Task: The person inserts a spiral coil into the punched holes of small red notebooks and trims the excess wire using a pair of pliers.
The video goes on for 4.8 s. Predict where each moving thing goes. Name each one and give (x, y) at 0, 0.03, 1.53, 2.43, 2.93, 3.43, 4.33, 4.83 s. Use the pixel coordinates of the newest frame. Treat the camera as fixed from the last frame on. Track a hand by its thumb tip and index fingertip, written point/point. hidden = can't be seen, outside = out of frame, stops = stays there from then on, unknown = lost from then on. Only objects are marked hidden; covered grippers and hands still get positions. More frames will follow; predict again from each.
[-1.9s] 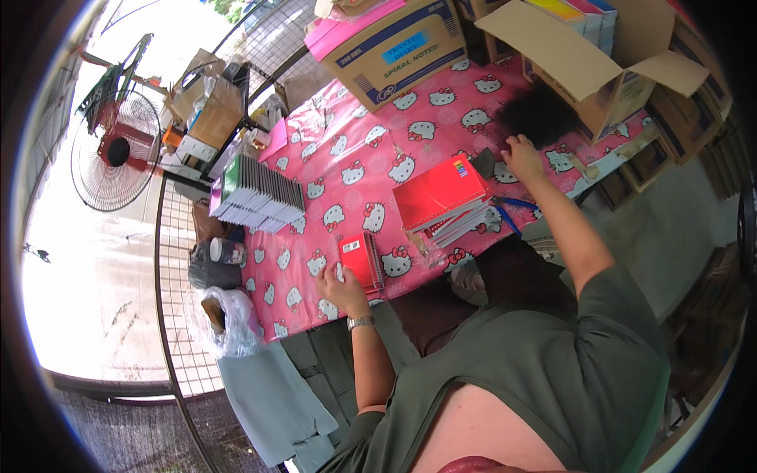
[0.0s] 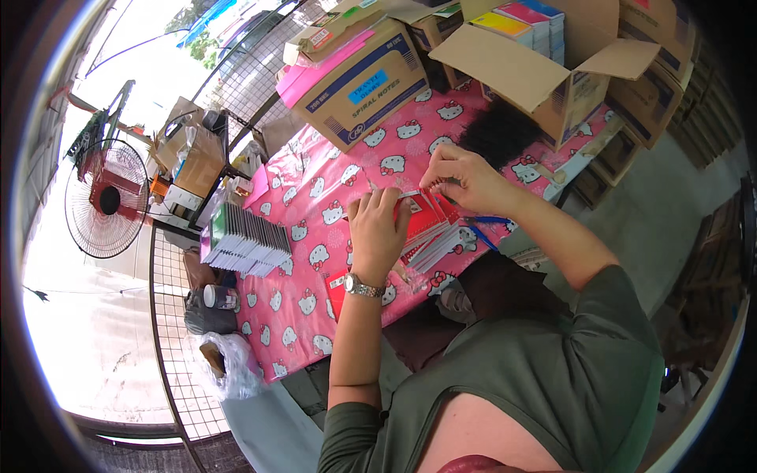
blue-handled pliers: (478, 227) (478, 227) (478, 227) (478, 227) (478, 227) (416, 211) (472, 227) (481, 228)
dark green rubber pad: hidden hidden (407, 190) (385, 176) (449, 190) stops
small red notebook: (413, 213) (413, 213) (404, 214) (398, 217) (386, 200) (389, 209) (346, 298) (335, 289)
black spiral coil: (442, 186) (442, 186) (418, 201) (395, 201) (382, 183) (388, 187) (361, 293) hidden
left hand: (404, 204)/(396, 194) (404, 204)/(397, 192) (412, 214)/(392, 200) (381, 213)/(372, 204) (364, 211)/(361, 206) (370, 214)/(368, 208) (332, 265)/(329, 265) (412, 237)/(405, 223)
right hand: (435, 189)/(427, 185) (436, 192)/(428, 188) (424, 187)/(391, 183) (395, 179)/(376, 182) (453, 208)/(455, 186) (428, 223)/(422, 186) (476, 224)/(473, 208) (478, 170)/(481, 166)

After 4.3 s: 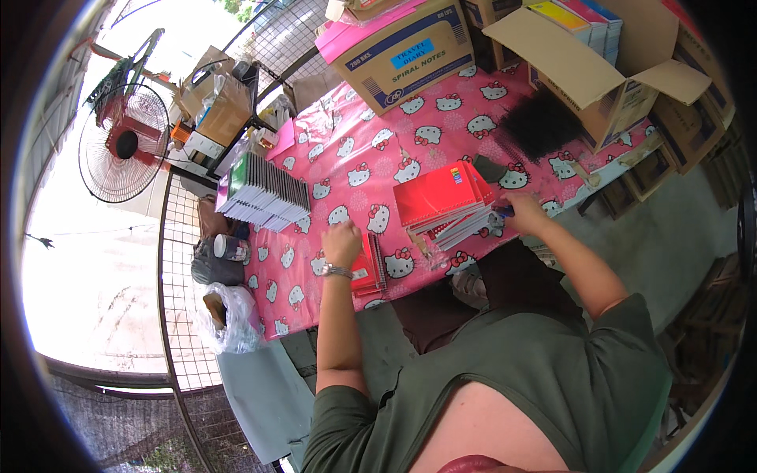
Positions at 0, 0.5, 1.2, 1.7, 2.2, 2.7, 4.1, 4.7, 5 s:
dark green rubber pad: (488, 169) (488, 169) hidden hidden (475, 165) (456, 161) (453, 151) (439, 149) (481, 140)
small red notebook: (435, 193) (444, 185) (455, 180) (466, 185) (454, 188) (443, 189) (442, 184) (441, 188) (447, 179)
black spiral coil: hidden hidden (482, 159) (470, 170) (490, 176) (460, 178) (453, 169) (450, 169) (460, 157)
left hand: (352, 228)/(349, 227) (443, 211)/(439, 195) (438, 174)/(434, 163) (451, 176)/(447, 157) (444, 180)/(440, 171) (452, 187)/(434, 168) (432, 177)/(417, 163) (421, 176)/(414, 164) (418, 169)/(412, 160)
right hand: (504, 210)/(504, 193) (514, 155)/(517, 152) (474, 159)/(465, 147) (469, 171)/(459, 141) (472, 163)/(483, 160) (456, 165)/(449, 166) (439, 154)/(430, 155) (428, 140)/(421, 147) (464, 159)/(472, 147)

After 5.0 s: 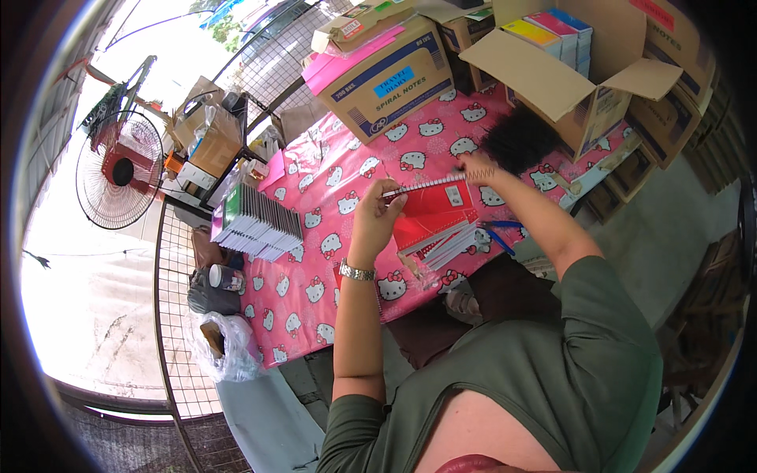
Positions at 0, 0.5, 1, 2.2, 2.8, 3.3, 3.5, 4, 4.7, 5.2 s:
blue-handled pliers: (498, 232) (498, 232) (498, 232) (428, 213) (426, 224) (490, 221) (494, 232) stops
dark green rubber pad: (464, 162) hidden hidden (473, 186) (473, 186) (473, 186) (473, 186) (473, 186) hidden hidden
small red notebook: (431, 202) (415, 201) (400, 208) (417, 189) (420, 193) (348, 282) stops
small red notebook: hidden (419, 225) (419, 225) (419, 225) (419, 225) (419, 225) (419, 225) (433, 204) (446, 204) (451, 203)
black spiral coil: (442, 180) (406, 189) (394, 199) (408, 177) (416, 177) (368, 281) (367, 282) (367, 282) hidden hidden
black spiral coil: hidden hidden hidden hidden hidden hidden hidden hidden (461, 189) (443, 206)
left hand: (404, 194)/(397, 186) (406, 196)/(400, 195) (400, 203)/(393, 203) (396, 202)/(393, 205) (397, 212)/(392, 198) (333, 296)/(329, 293) (339, 305)/(333, 303) (444, 237)/(443, 222) (425, 204)/(421, 194) (434, 210)/(430, 196)
right hand: (448, 182)/(456, 169) (418, 191)/(403, 172) (410, 201)/(406, 194) (430, 225)/(423, 189) (425, 234)/(419, 210) (490, 222)/(491, 209) (486, 188)/(490, 179) (492, 152)/(490, 147) (457, 191)/(446, 186) (448, 188)/(437, 179)

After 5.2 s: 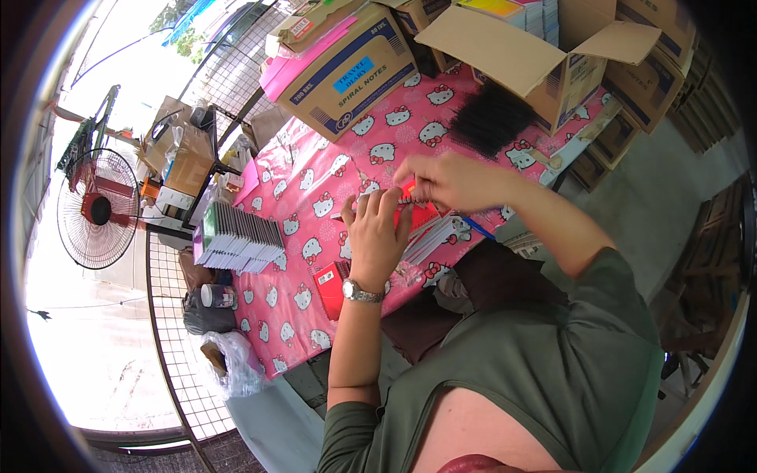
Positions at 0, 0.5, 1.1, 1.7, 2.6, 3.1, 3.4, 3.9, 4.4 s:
blue-handled pliers: (475, 225) (475, 225) (475, 225) (475, 225) (475, 225) (431, 187) (387, 223) (456, 178) (475, 219)
dark green rubber pad: hidden (408, 145) (404, 169) (381, 176) (437, 177) stops
small red notebook: (409, 208) (393, 215) (386, 213) (386, 215) (362, 198) (371, 206) (371, 196) (301, 253) (316, 301)
black spiral coil: (414, 200) (410, 197) (406, 196) (396, 196) (364, 184) (376, 179) (375, 177) (316, 241) (345, 283)
left hand: (405, 206)/(398, 191) (397, 208)/(379, 199) (403, 207)/(383, 192) (380, 207)/(363, 195) (361, 201)/(355, 193) (357, 196)/(358, 193) (365, 210)/(361, 197) (309, 246)/(305, 236) (336, 236)/(328, 223)
right hand: (417, 180)/(404, 172) (417, 153)/(398, 148) (418, 177)/(396, 172) (393, 175)/(375, 177) (458, 199)/(457, 172) (435, 201)/(431, 164) (396, 236)/(380, 201) (448, 200)/(446, 170) (472, 150)/(475, 146)

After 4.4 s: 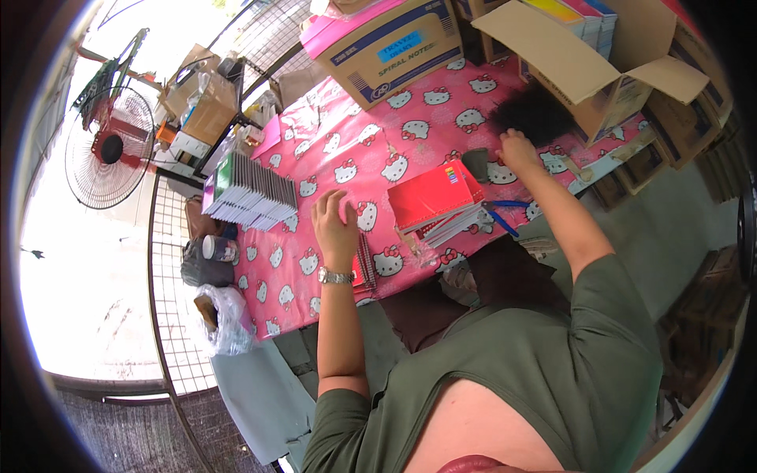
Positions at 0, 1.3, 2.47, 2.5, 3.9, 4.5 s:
dark green rubber pad: (475, 163) (475, 163) hidden hidden (456, 161) (458, 154)
black spiral coil: hidden hidden (457, 160) (457, 160) (475, 183) (494, 195)
left hand: (354, 210)/(348, 195) (433, 211)/(436, 196) (433, 174)/(432, 163) (432, 176)/(431, 164) (440, 189)/(436, 179) (438, 191)/(435, 181)
right hand: (500, 145)/(503, 141) (475, 176)/(467, 163) (459, 163)/(442, 153) (460, 164)/(443, 155) (455, 179)/(462, 169) (456, 167)/(458, 160)

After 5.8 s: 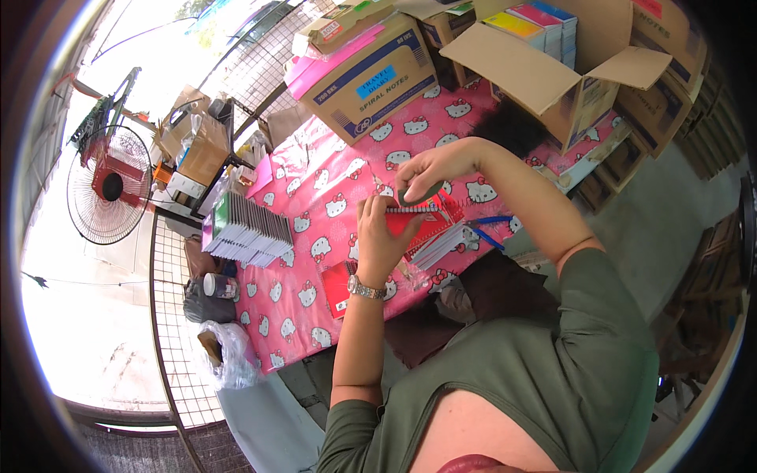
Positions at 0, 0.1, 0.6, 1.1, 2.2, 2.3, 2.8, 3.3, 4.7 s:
blue-handled pliers: (485, 228) (485, 228) (485, 228) (485, 228) (445, 203) (474, 192) (483, 222) (483, 222) hidden
dark green rubber pad: (419, 193) (416, 185) (399, 186) (458, 184) (458, 184) (458, 184) (458, 184) (458, 184) (452, 183)
small red notebook: (408, 221) (408, 222) (407, 224) (403, 202) (349, 232) (329, 269) (337, 289) stops
black spiral coil: (423, 209) (426, 209) (401, 208) (394, 187) (331, 228) (310, 271) (352, 278) stops
left hand: (416, 218)/(396, 204) (410, 220)/(391, 206) (389, 215)/(381, 210) (376, 211)/(372, 207) (335, 259)/(330, 253) (321, 285)/(316, 281) (404, 248)/(396, 238) (406, 214)/(403, 202) (415, 211)/(407, 201)
right hand: (410, 196)/(406, 201) (408, 196)/(404, 197) (388, 181)/(388, 194) (472, 211)/(475, 185) (440, 220)/(435, 194) (466, 209)/(468, 190) (488, 147)/(488, 143) (467, 148)/(458, 139) (447, 189)/(457, 174)

